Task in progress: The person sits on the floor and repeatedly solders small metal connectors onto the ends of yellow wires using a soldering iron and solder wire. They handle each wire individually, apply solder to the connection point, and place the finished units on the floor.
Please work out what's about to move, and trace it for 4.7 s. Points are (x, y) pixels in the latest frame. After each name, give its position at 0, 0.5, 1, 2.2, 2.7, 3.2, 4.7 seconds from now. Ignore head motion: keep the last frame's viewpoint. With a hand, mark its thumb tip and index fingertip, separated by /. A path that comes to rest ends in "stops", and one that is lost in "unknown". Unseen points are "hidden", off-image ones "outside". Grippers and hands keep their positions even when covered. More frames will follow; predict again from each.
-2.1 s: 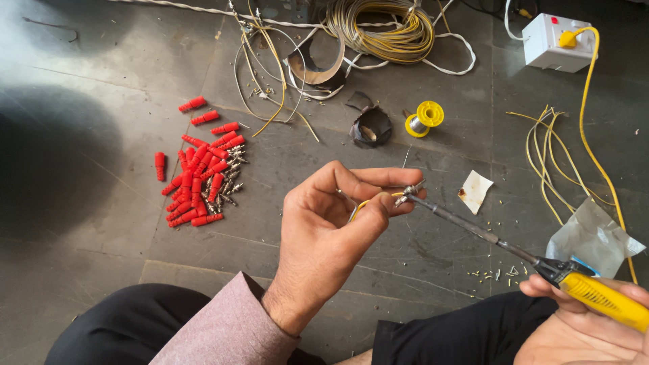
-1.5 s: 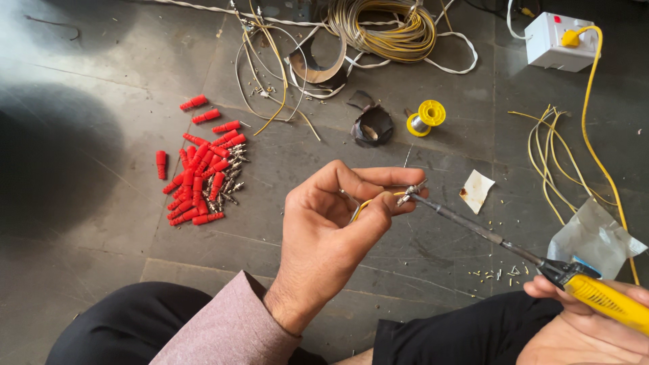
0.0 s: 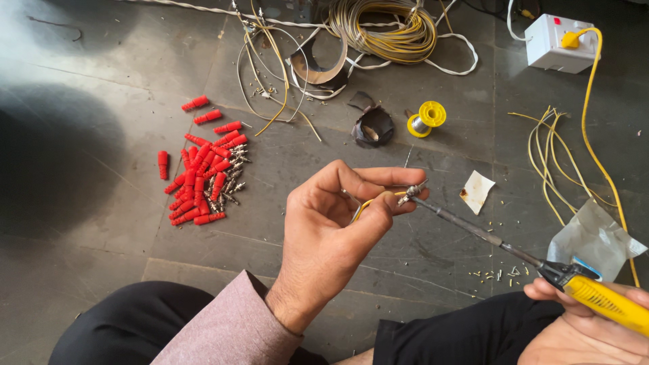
yellow soldering iron: (561, 277) (625, 282) (625, 245) (542, 289) (524, 286) (517, 291) (521, 299)
yellow wire with metal connector: (367, 204) (364, 202) (375, 186) (378, 189) stops
left hand: (386, 199)/(374, 203) (383, 195)/(372, 202) (365, 182)/(351, 192) (374, 187)/(369, 196) stops
right hand: (623, 295)/(565, 286) (624, 334)/(591, 296) outside/(612, 283) (613, 328)/(582, 305) (585, 328)/(542, 322) (583, 349)/(575, 316) (575, 344)/(582, 316)

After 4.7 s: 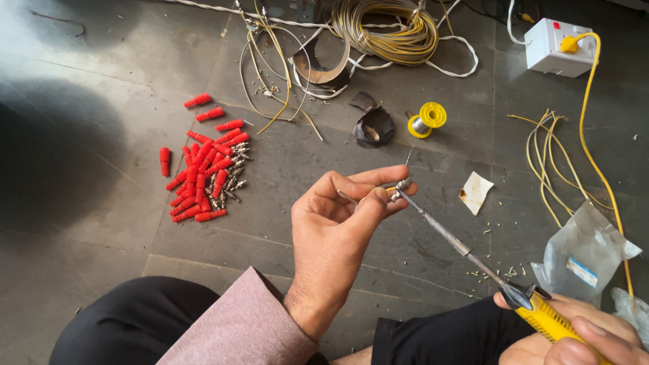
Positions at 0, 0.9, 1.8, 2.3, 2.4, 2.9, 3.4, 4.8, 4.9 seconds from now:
yellow soldering iron: (519, 298) (607, 299) (643, 257) (639, 254) (640, 255) (639, 255) (637, 255) (606, 253) (588, 231)
yellow wire with metal connector: (384, 190) (384, 190) (384, 227) (390, 242) (389, 245) (429, 240) (429, 247) (422, 264) (389, 220)
left hand: (379, 190)/(371, 199) (378, 190)/(369, 198) (408, 220)/(397, 224) (416, 235)/(398, 244) (418, 234)/(399, 248) (417, 239)/(396, 252) (411, 244)/(398, 256) (425, 254)/(416, 252) (394, 221)/(391, 224)
right hand: (572, 343)/(579, 315) (581, 317)/(585, 303) (621, 313)/(612, 289) (631, 314)/(614, 289) (634, 315)/(616, 288) (640, 312)/(614, 287) (646, 314)/(614, 289) (646, 272)/(603, 258) (632, 259)/(610, 244)

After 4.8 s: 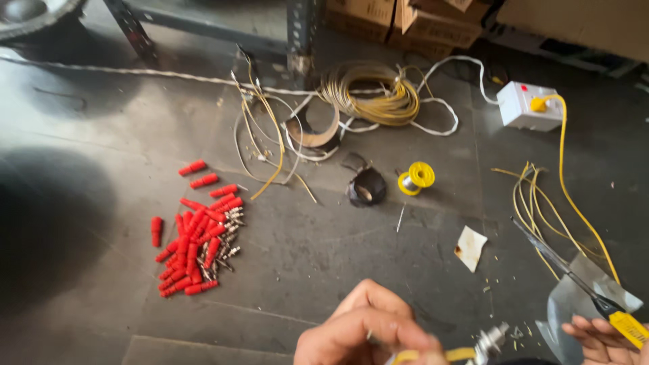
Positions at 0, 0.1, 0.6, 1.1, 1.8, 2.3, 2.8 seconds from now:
yellow soldering iron: (608, 309) (587, 288) (411, 221) (356, 220) stops
yellow wire with metal connector: (431, 356) (391, 299) (303, 241) (295, 252) (300, 257) stops
left hand: (433, 344)/(423, 341) (396, 301)/(394, 302) (322, 241)/(318, 232) (327, 246)/(324, 236) (325, 255)/(333, 248) (323, 266)/(326, 260) (321, 259)/(322, 251)
right hand: outside/(606, 314) (636, 319)/(611, 301) (386, 257)/(398, 238) (341, 257)/(345, 235) stops

